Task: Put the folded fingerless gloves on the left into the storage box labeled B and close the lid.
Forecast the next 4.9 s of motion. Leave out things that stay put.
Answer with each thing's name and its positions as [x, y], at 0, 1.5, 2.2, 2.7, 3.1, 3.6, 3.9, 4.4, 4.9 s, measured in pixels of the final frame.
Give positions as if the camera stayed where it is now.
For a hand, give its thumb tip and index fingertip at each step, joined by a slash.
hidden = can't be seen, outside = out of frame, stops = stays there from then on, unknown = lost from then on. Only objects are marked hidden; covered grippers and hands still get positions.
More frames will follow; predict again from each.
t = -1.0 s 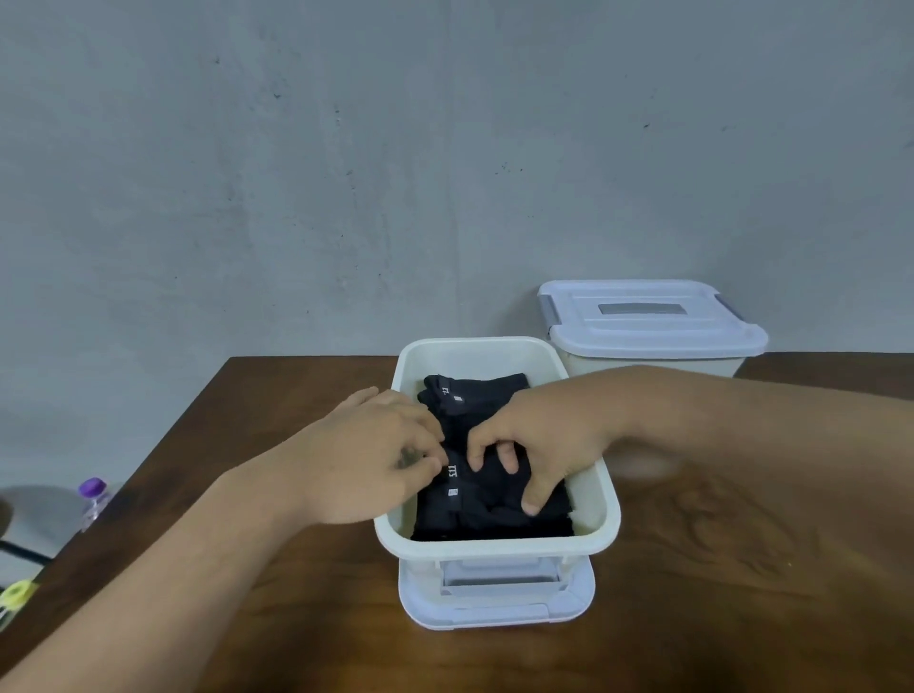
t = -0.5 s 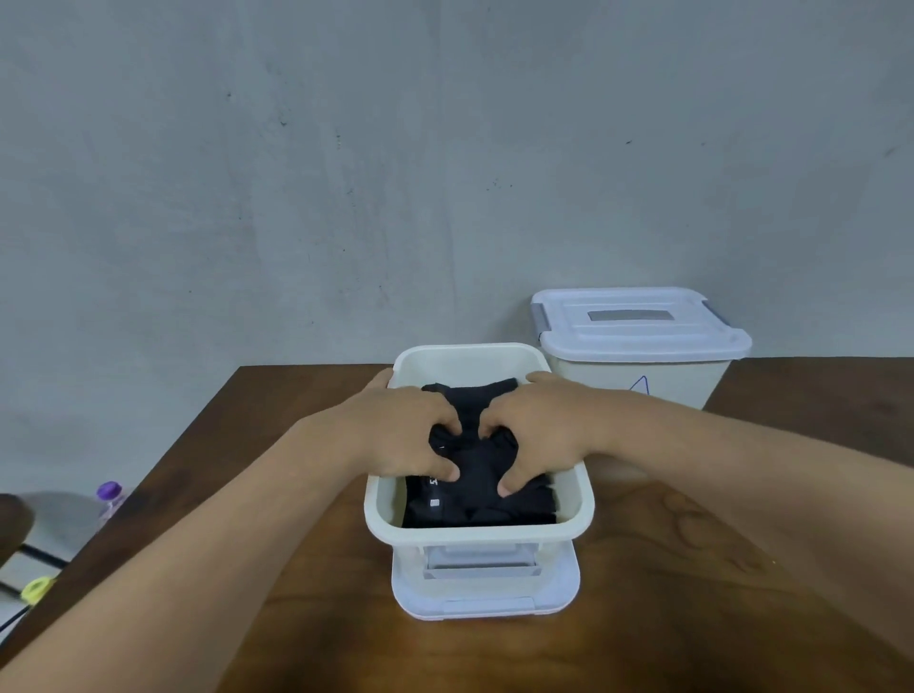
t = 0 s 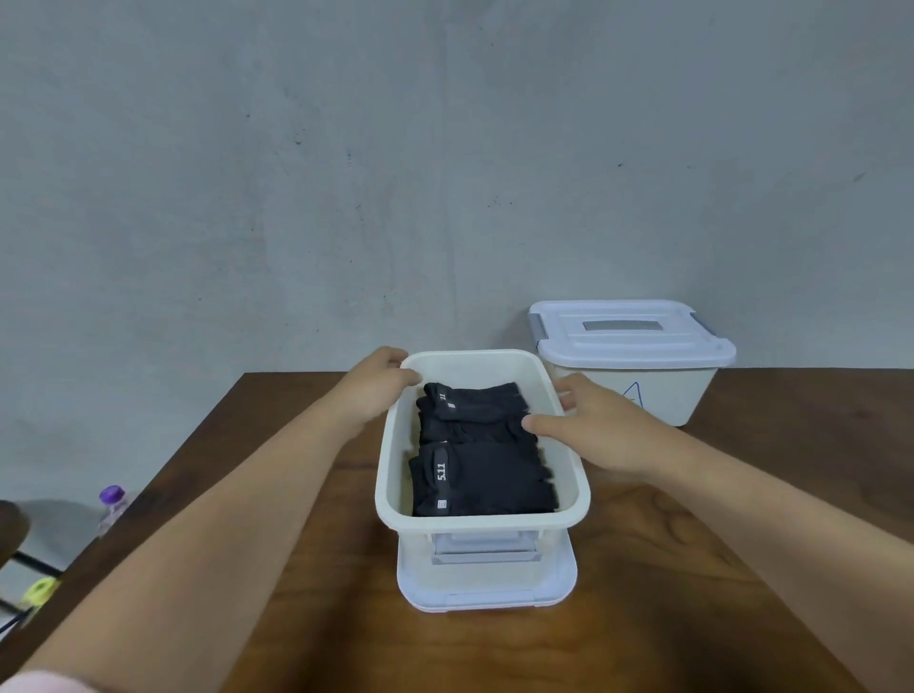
white storage box labeled B: [481, 469] [391, 387] stops
pale lavender box lid: [486, 566] [486, 566] [486, 566] [512, 542] [530, 426] [400, 215] [376, 259] [375, 315] [384, 338]
left hand: [418, 377]/[411, 363] [295, 368]/[295, 374] [382, 461]/[365, 456] [431, 541]/[415, 513] [439, 462]/[412, 428] [300, 338]/[291, 317] [285, 342]/[275, 321] [279, 347]/[279, 331] [280, 332]/[281, 333]
right hand: [527, 420]/[539, 399] [410, 319]/[404, 322] [527, 376]/[506, 368] [584, 501]/[576, 500] [565, 364]/[556, 326] [426, 183]/[401, 144] [379, 239]/[348, 226] [376, 319]/[343, 307] [438, 300]/[422, 296]

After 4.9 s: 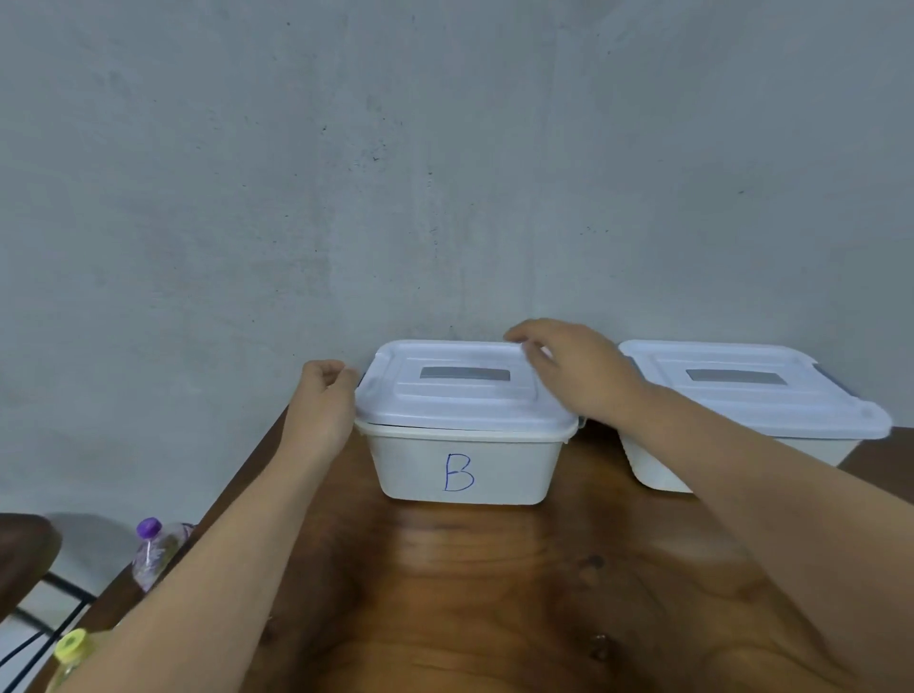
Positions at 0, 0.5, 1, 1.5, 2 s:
left hand: [349, 370]/[347, 370] [384, 384]/[379, 391] [421, 364]/[417, 353] [484, 391]/[462, 361] [499, 391]/[469, 370]
right hand: [531, 342]/[510, 335] [519, 387]/[514, 366] [550, 383]/[560, 351] [538, 390]/[536, 377] [716, 369]/[716, 358]

